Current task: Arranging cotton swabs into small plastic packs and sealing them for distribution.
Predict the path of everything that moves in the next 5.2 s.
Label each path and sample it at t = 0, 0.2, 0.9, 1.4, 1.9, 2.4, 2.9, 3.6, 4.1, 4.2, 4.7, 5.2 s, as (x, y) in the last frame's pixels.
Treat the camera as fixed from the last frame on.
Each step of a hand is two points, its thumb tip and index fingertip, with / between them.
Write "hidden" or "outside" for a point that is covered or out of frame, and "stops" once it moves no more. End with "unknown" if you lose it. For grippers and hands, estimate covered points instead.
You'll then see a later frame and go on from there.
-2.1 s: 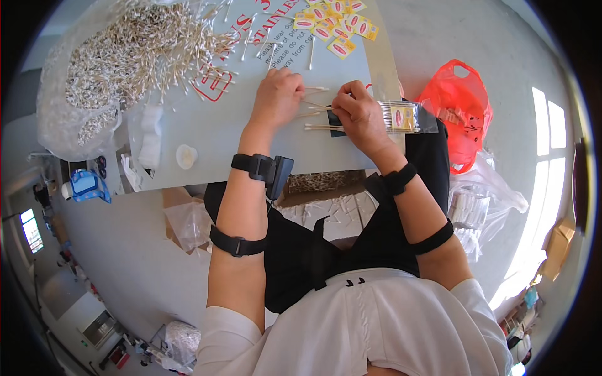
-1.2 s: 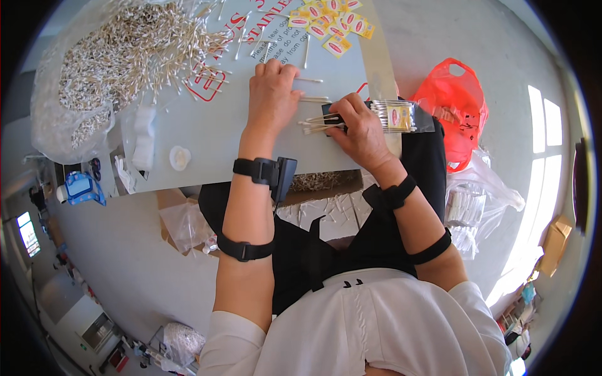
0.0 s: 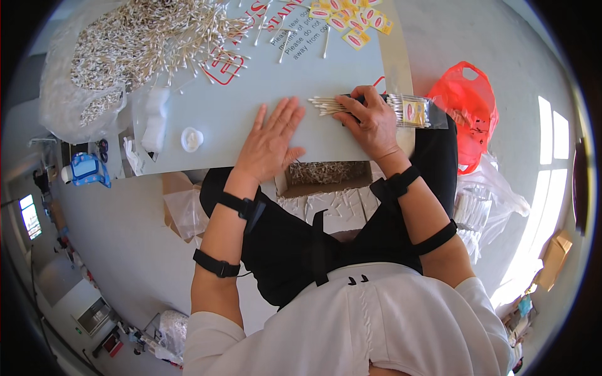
bunch of cotton swabs: (331, 106) (328, 106) (342, 106) (345, 103) (340, 93) (334, 106) (342, 109) (333, 102) (329, 102) (339, 103) (348, 117) (338, 109)
crumpled white tissue: (134, 157) (134, 157) (129, 149) (135, 129) (335, 130) (319, 75) (309, 102) (135, 131) (135, 149) stops
left hand: (306, 147)/(301, 105) (301, 191)/(305, 163) (134, 154)/(127, 150) (149, 141)/(140, 133) (320, 150)/(325, 149) (298, 86)/(308, 72) (294, 106)/(299, 104) (134, 142)/(131, 135) (125, 145)/(118, 137) (165, 116)/(159, 103) (346, 146)/(338, 103) (336, 129)/(332, 112)
right hand: (339, 117)/(340, 101) (337, 115)/(339, 100) (350, 114)/(349, 99) (355, 111)/(357, 101) (350, 100)/(354, 98) (349, 114)/(352, 112) (354, 119)/(354, 113) (345, 106)/(346, 100) (344, 107)/(343, 101) (353, 110)/(353, 101) (366, 123)/(363, 106) (359, 116)/(354, 105)

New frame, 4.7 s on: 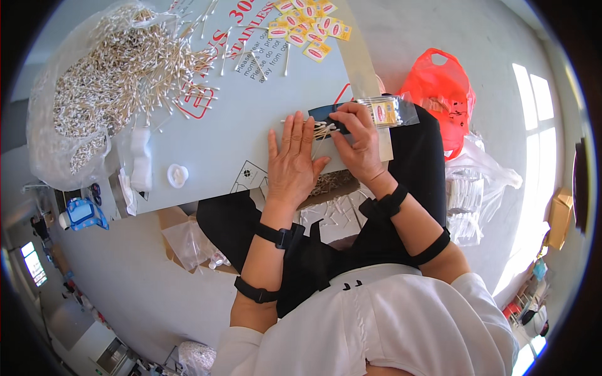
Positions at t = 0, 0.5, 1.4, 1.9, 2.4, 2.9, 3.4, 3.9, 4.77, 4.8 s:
bunch of cotton swabs: (322, 130) (310, 123) (310, 124) (307, 127) (307, 126) (309, 126) (307, 125) stops
single cotton swab: (287, 59) (287, 59) (286, 59) (300, 96) stops
left hand: (325, 158)/(310, 118) (312, 143)/(305, 128) (277, 70)/(270, 70) (244, 66)/(228, 57) (284, 159)/(278, 158) (221, 65)/(209, 49) (201, 55)/(203, 51) (256, 86)/(248, 66) (228, 131)/(224, 123) (226, 120)/(222, 112)
right hand: (339, 133)/(334, 117) (332, 127)/(325, 117) (324, 139)/(327, 116) stops

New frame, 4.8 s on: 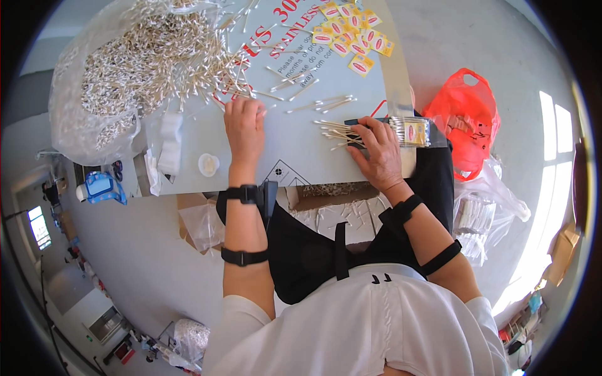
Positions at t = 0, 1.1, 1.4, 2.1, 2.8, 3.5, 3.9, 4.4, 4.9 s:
bunch of cotton swabs: (339, 134) (340, 136) (339, 134) (340, 133) (344, 138) (339, 124) (343, 124) stops
left hand: (263, 114)/(260, 107) (290, 78)/(290, 71) (314, 83)/(311, 79) (337, 135)/(329, 100) (338, 161)/(318, 128) (309, 102)/(291, 83) (334, 127)/(309, 97) (344, 114)/(324, 83) (330, 103)/(328, 84)
right hand: (354, 149)/(357, 129) (352, 149)/(356, 131) (353, 150)/(355, 130) (354, 147)/(353, 136) (356, 157)/(357, 153) (362, 109)/(363, 90) (381, 104)/(376, 86) (380, 95)/(370, 81) (379, 114)/(371, 101)

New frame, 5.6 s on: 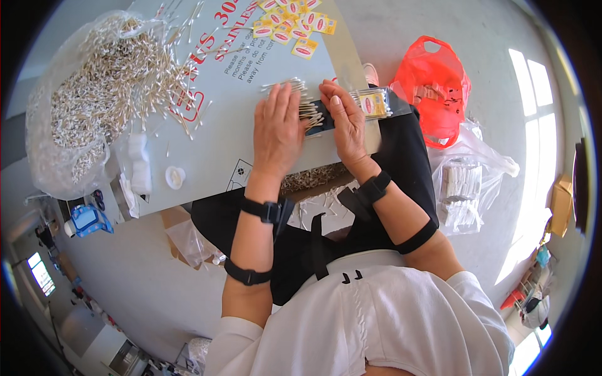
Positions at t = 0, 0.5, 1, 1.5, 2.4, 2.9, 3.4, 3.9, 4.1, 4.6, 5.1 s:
left hand: (300, 119)/(298, 94) (319, 138)/(299, 102) (280, 112)/(280, 105) (277, 92)/(265, 71) (270, 95)/(269, 92) (268, 91)/(272, 86) (263, 88)/(264, 84) (281, 95)/(283, 87) (294, 115)/(288, 91) (275, 116)/(243, 99) (290, 119)/(280, 100)
right hand: (335, 95)/(323, 86) (327, 107)/(320, 95) (307, 102)/(309, 100) (311, 77)/(318, 77) (296, 80)/(297, 78) (291, 86)/(290, 77) (296, 88)/(296, 85) (308, 85)/(305, 76) (320, 84)/(316, 73) (330, 91)/(324, 77) (330, 89)/(322, 77)

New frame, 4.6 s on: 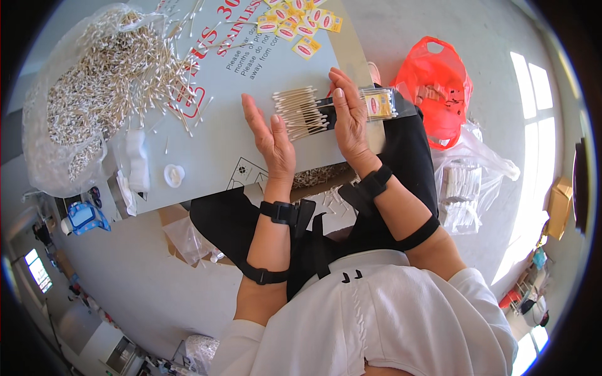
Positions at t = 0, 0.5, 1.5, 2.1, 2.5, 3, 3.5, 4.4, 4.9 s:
left hand: (280, 113)/(247, 94) (295, 116)/(285, 97) (287, 96)/(290, 91) (333, 131)/(312, 91) (285, 113)/(256, 89) (288, 116)/(268, 94) (304, 124)/(302, 122) (333, 136)/(309, 100) (277, 108)/(260, 85)
right hand: (336, 89)/(331, 75) (336, 87)/(328, 75) (338, 90)/(330, 79) (344, 89)/(331, 73) (338, 102)/(330, 85) (334, 97)/(327, 80) (344, 105)/(337, 95) (341, 96)/(332, 81) (326, 86)/(319, 71)

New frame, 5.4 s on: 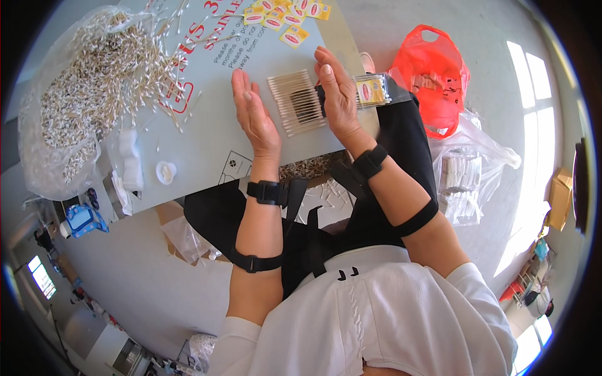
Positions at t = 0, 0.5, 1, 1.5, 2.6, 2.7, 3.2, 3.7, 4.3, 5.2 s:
bunch of cotton swabs: (296, 102) (296, 102) (297, 98) (298, 98) (299, 99) (299, 98) (299, 99) (306, 108) (311, 114) (315, 105)
right hand: (325, 66)/(316, 54) (328, 96)/(327, 81) (332, 111)/(329, 108) (327, 111)/(326, 108) (324, 97)/(322, 94) (324, 97)/(321, 93) (315, 88)/(314, 85) (312, 95)/(314, 94) (302, 74)/(303, 71) (332, 87)/(327, 73)

